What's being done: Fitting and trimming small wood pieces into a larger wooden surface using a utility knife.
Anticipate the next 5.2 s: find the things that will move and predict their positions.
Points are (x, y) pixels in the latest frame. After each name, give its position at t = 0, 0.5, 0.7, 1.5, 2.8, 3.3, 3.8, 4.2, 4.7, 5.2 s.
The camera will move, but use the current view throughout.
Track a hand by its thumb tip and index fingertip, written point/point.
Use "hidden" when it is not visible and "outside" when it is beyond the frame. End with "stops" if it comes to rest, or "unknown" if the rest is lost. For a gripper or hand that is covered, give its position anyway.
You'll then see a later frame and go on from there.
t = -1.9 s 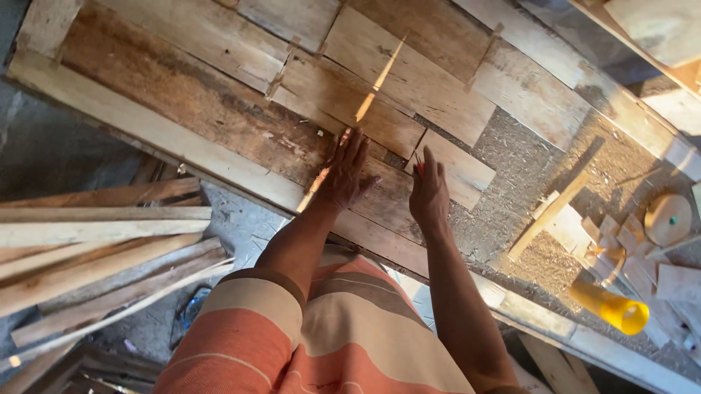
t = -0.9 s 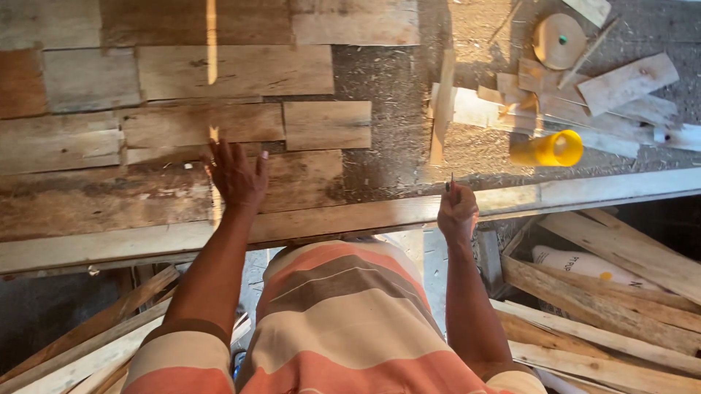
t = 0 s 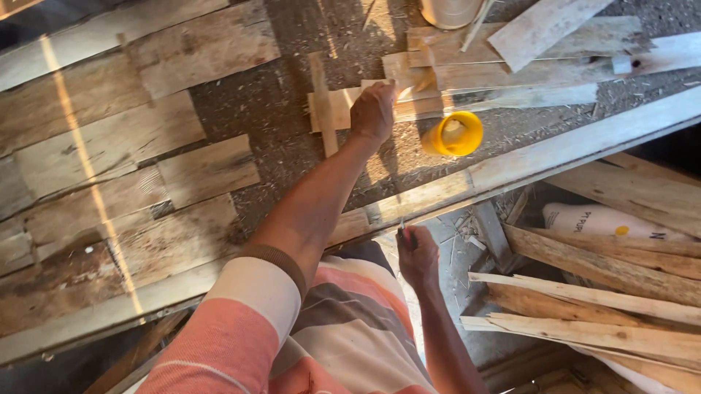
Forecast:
red utility knife: (405, 233) (408, 241) (410, 212) (394, 147) (399, 165) (401, 173) (369, 162) stops
small piece of brown tape: hidden hidden hidden (380, 128) (388, 166) (411, 187) (435, 173) (453, 158) (460, 145) (457, 154)
left hand: (387, 99)/(389, 103) (381, 103)/(389, 88) (370, 119)/(387, 110) (374, 140)/(389, 126) (383, 154)/(380, 149) (410, 179)/(405, 163) (422, 174)/(428, 159) (439, 144)/(447, 129) (455, 146)/(399, 116) (451, 144)/(395, 127)
right hand: (399, 234)/(405, 235) (400, 244)/(407, 239) (404, 219)/(407, 213) (400, 155)/(393, 148) (394, 174)/(398, 171) (414, 195)/(406, 189) (432, 178)/(435, 179) (463, 163)/(467, 158) (461, 148)/(476, 141) (466, 163)/(480, 154)

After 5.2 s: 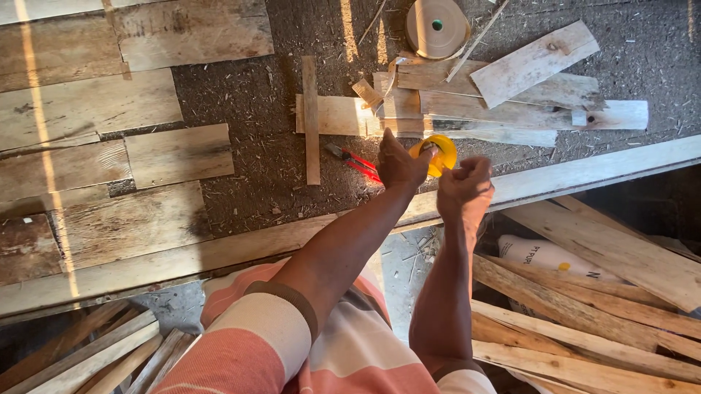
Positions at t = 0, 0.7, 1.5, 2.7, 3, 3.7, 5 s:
red utility knife: (357, 163) (357, 163) (357, 163) (357, 163) (350, 163) (345, 161) (30, 230)
yellow plastic cup: (436, 154) (435, 154) (436, 150) (437, 157) (442, 139) stops
small piece of brown tape: (440, 161) (444, 154) (422, 143) (258, 169) (199, 239) (181, 276) (63, 242)
left hand: (435, 150)/(382, 129) (434, 143)/(426, 136) (421, 142)/(420, 131) (257, 168)/(251, 169) (208, 237)/(193, 234) (180, 272)/(167, 267) (70, 240)/(57, 235)
right hand: (448, 170)/(462, 163) (456, 161)/(475, 155) (429, 147)/(455, 152) (427, 164)/(455, 160) (354, 164)/(350, 150) (354, 167)/(356, 161) (53, 233)/(63, 226)

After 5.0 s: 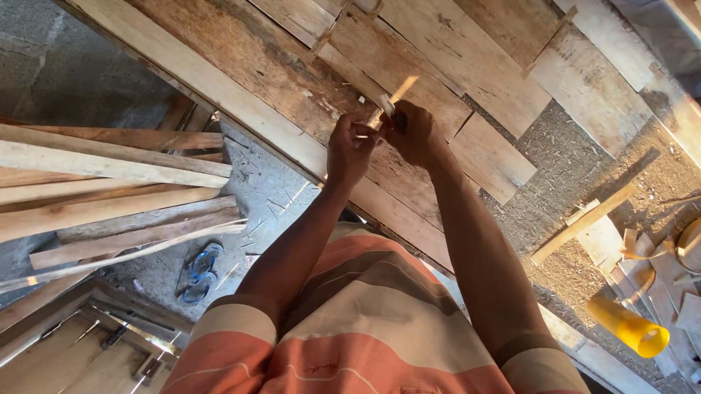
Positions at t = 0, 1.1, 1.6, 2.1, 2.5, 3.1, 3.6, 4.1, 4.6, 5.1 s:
red utility knife: (395, 116) (385, 92) (396, 91) (390, 103) (398, 114) (414, 129) (428, 141) (420, 145) (415, 145) (418, 162)
left hand: (378, 134)/(366, 116) (377, 105)/(373, 120) (368, 109)/(369, 122) (370, 107)/(367, 120) (367, 119)/(360, 112) (369, 118)/(357, 107) (370, 118)/(357, 107) (373, 115)/(358, 105) (364, 111)/(351, 102) (361, 113)/(350, 104)
right hand: (384, 122)/(395, 126) (387, 85)/(386, 89) (400, 79)/(399, 85) (389, 105)/(395, 103) (394, 117)/(397, 109) (389, 126)/(389, 111) (392, 127)/(389, 113) (389, 128)/(386, 112) (391, 133)/(392, 124) (387, 147)/(387, 123)

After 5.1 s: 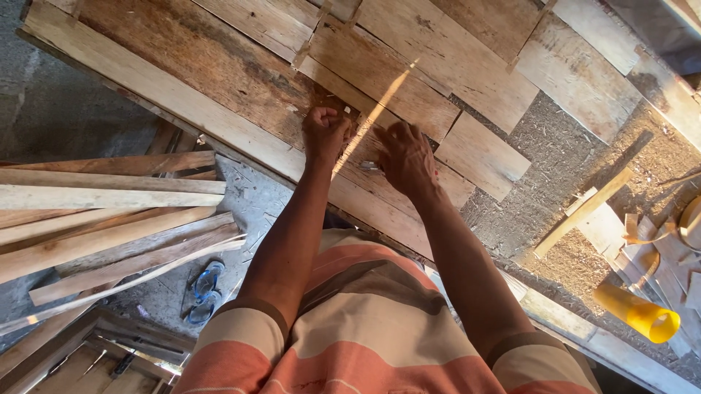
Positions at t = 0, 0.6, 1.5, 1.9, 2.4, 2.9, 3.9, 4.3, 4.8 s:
small piece of brown tape: (348, 128) (348, 125) (351, 126) (352, 124) (356, 125) (414, 189) (460, 242) (486, 227) (536, 160)
left hand: (347, 121)/(336, 112) (349, 120)/(338, 111) (348, 118)/(336, 110) (346, 127)/(339, 112) (352, 124)/(346, 115) (353, 124)/(350, 119) (358, 187)/(349, 180) (394, 198)/(392, 185) (399, 180)/(412, 163)
right hand: (376, 155)/(374, 130) (359, 154)/(362, 114) (364, 137)/(362, 127) (355, 129)/(353, 126) (363, 122)/(361, 124) (421, 187)/(422, 188) (467, 241)/(468, 242) (486, 233)/(490, 225) (485, 210)/(539, 166)

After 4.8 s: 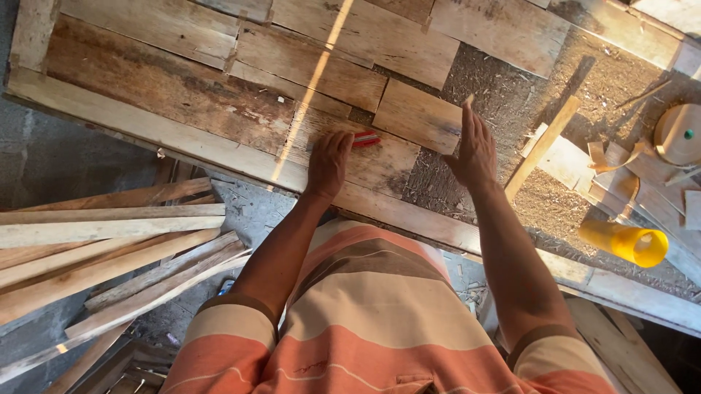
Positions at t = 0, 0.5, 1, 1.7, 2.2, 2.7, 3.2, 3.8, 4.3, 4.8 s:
small piece of brown tape: (468, 101) (459, 90) (459, 90) (459, 89) (456, 86) (459, 84) (455, 84) (368, 82) (221, 86) (201, 85)
left hand: (345, 150)/(350, 130) (331, 148)/(334, 128) (331, 147)/(333, 129) (334, 146)/(334, 130) (353, 168)/(357, 155) (363, 196)/(356, 170) (347, 197)/(337, 175) (269, 170)/(247, 156) (233, 133)/(207, 117) (215, 123)/(197, 112)
right hand: (438, 163)/(471, 105) (439, 160)/(462, 93) (439, 161)/(462, 92) (440, 160)/(461, 91) (442, 157)/(459, 88) (442, 154)/(462, 84) (442, 149)/(460, 79) (382, 90)/(373, 76) (247, 80)/(235, 79) (221, 75)/(211, 79)

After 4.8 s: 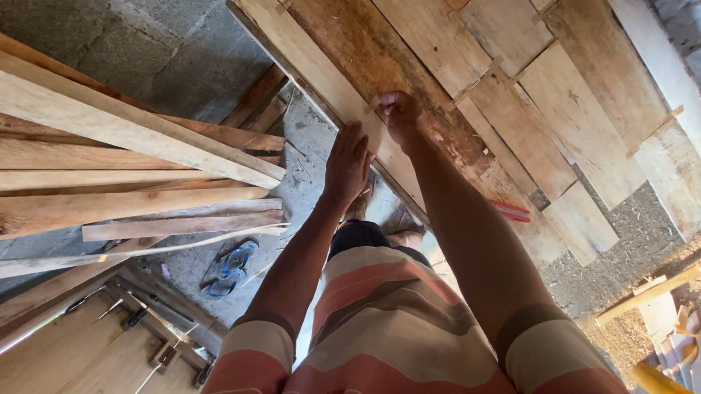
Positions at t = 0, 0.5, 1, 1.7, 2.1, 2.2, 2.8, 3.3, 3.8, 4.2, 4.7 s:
red utility knife: (506, 210) (506, 210) (506, 210) (506, 210) (506, 210) (506, 210) (506, 210) (482, 235) (575, 307) (611, 334) (611, 326)
small piece of brown tape: (372, 105) (364, 108) (363, 109) (359, 107) (359, 108) (358, 120) stops
left hand: (373, 153)/(365, 136) (367, 147)/(362, 137) (363, 150)/(366, 121) (362, 149)/(360, 115) (363, 148)/(360, 116) (361, 149)/(359, 121) (356, 149)/(355, 127) (389, 169)/(386, 146) (456, 234)/(459, 214) (493, 283)/(501, 264) (480, 256)/(491, 229)
right hand: (390, 104)/(379, 102) (386, 110)/(372, 104) (384, 106)/(368, 105) (373, 105)/(393, 82) (373, 96)/(397, 76) (376, 89)/(400, 79) (437, 163)/(439, 139) (483, 237)/(483, 228) (553, 301)/(564, 299) (583, 320)/(593, 329) (583, 319)/(593, 325)

